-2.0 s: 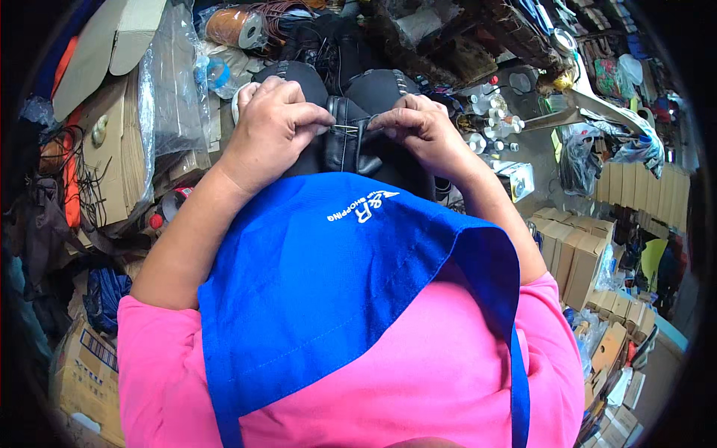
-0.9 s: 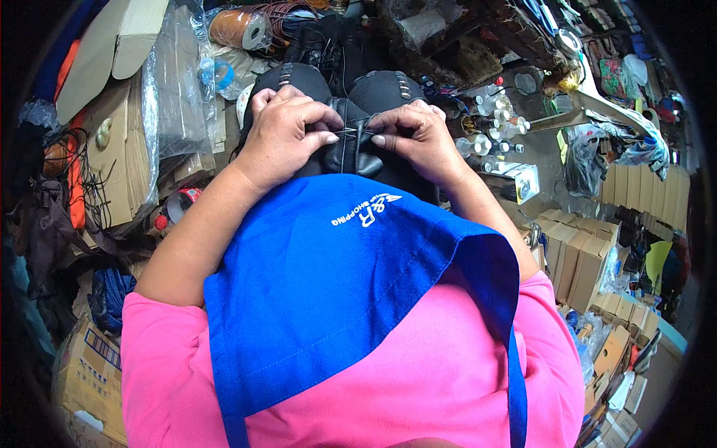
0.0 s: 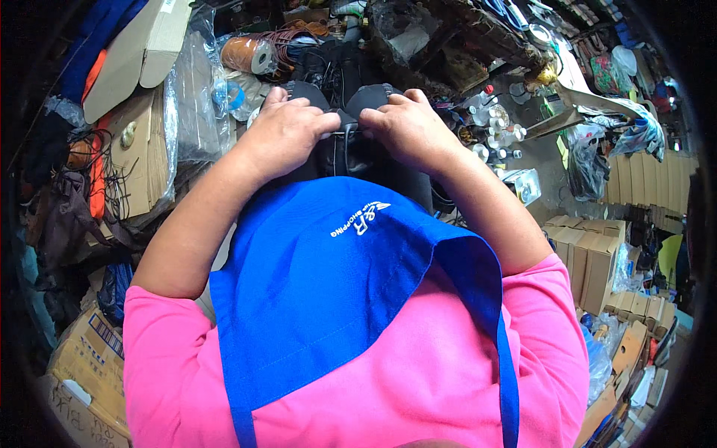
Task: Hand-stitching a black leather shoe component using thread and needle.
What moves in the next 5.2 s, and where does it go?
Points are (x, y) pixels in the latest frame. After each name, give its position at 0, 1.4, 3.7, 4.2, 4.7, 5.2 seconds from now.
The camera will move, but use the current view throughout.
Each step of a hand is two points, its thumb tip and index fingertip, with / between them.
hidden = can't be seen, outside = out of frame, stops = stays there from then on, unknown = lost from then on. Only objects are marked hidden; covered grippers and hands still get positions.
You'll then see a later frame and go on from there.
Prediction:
black leather shoe piece: (345, 148) (349, 146) (346, 142) (364, 147) (358, 146) (357, 149)
long black thread: hidden (381, 146) hidden hidden (410, 142) (394, 137)
left hand: (316, 131)/(321, 130) (75, 117)/(75, 96) (323, 135)/(325, 112) (345, 137)/(364, 116) (343, 136)/(365, 115) (345, 136)/(362, 120)
right hand: (377, 132)/(374, 129) (563, 198)/(564, 182) unknown

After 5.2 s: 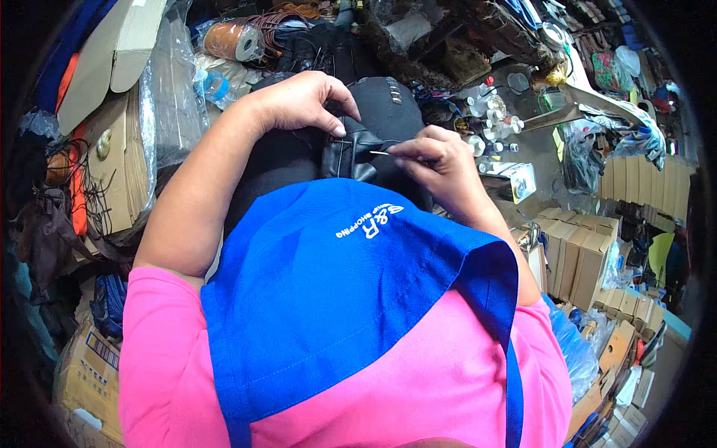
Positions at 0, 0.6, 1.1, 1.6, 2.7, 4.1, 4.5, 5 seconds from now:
black leather shoe piece: (351, 150) (351, 151) (350, 151) (348, 152) (356, 166) (311, 135) stops
metal sewing needle: (380, 152) (380, 140) (372, 136) (366, 136) (435, 115) hidden hidden (339, 153)
long black thread: (392, 141) hidden hidden hidden (399, 136) (238, 148) stops
left hand: (338, 137)/(357, 119) (337, 136)/(356, 116) (335, 136)/(355, 118) (334, 136)/(355, 119) (356, 149)/(361, 138) (314, 187)/(321, 176) (326, 191)/(332, 179) (344, 196)/(338, 187)
right hand: (407, 163)/(403, 151) (396, 150)/(391, 141) (388, 144)/(382, 134) (383, 140)/(377, 130) (444, 121)/(442, 117) (324, 145)/(322, 113) (320, 138)/(324, 107) (315, 136)/(325, 109)

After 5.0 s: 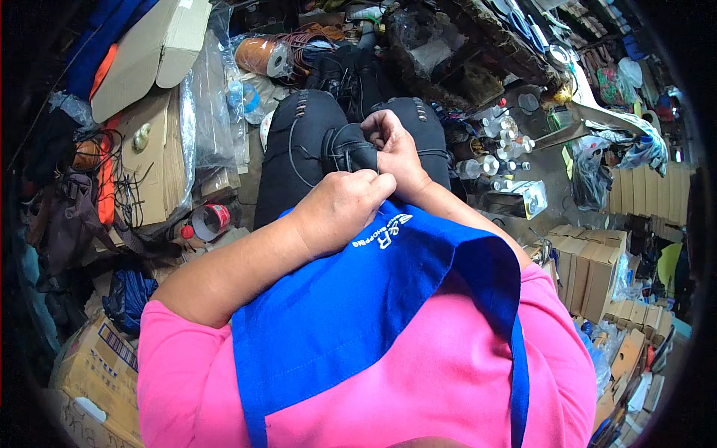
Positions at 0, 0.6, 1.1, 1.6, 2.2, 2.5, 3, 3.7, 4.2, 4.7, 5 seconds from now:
black leather shoe piece: (348, 149) (360, 151) (376, 160) (379, 162) stops
metal sewing needle: (378, 164) (394, 161) (408, 160) (395, 147) (392, 147) (393, 148) (391, 148) (386, 152) stops
long black thread: (295, 151) (295, 151) (404, 148) hidden hidden hidden hidden (342, 152) hidden hidden hidden
left hand: (381, 202)/(377, 194) (382, 202)/(386, 191) (351, 138)/(374, 113) (360, 144)/(376, 124) (361, 145)/(376, 125) (364, 146)/(382, 126) (368, 149)/(379, 131) (345, 122)/(365, 114) (351, 152)/(361, 143) (347, 155)/(369, 149) (351, 159)/(367, 152)
right hand: (352, 149)/(361, 125) (382, 154)/(385, 127) (434, 166)/(426, 153) (411, 154)/(407, 145) (410, 153)/(403, 143) (406, 153)/(399, 148) (404, 156)/(399, 149) (407, 165)/(403, 155) (413, 157)/(399, 150) (408, 163)/(397, 152) (403, 164)/(394, 150)

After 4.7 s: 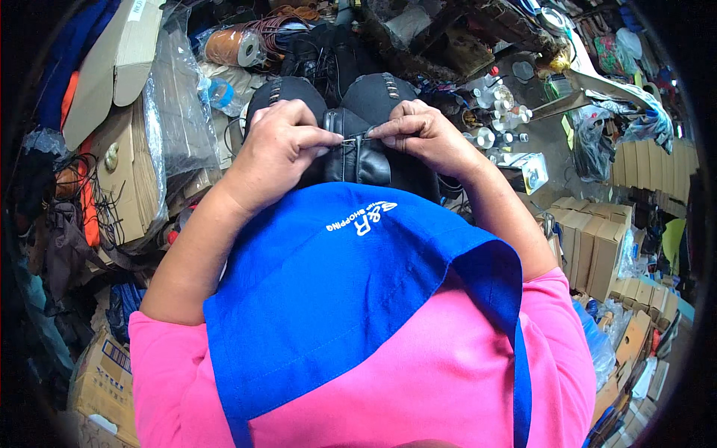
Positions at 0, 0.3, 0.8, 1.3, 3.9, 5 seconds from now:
metal sewing needle: (358, 138) (357, 139) (345, 138) (336, 133) hidden hidden
metal sewing needle: (347, 142) (349, 143) (371, 135) (371, 130) hidden hidden
long black thread: hidden hidden hidden (357, 131) (303, 133) (270, 158)
left hand: (313, 146)/(336, 137) (320, 148)/(336, 139) (338, 151)/(336, 138) (320, 140)/(314, 136) (99, 158)/(87, 183) (233, 131)/(230, 110)
right hand: (384, 146)/(370, 136) (379, 147)/(368, 133) (371, 148)/(376, 133) (380, 138)/(389, 134) (522, 148)/(533, 162) (408, 86)/(375, 59)

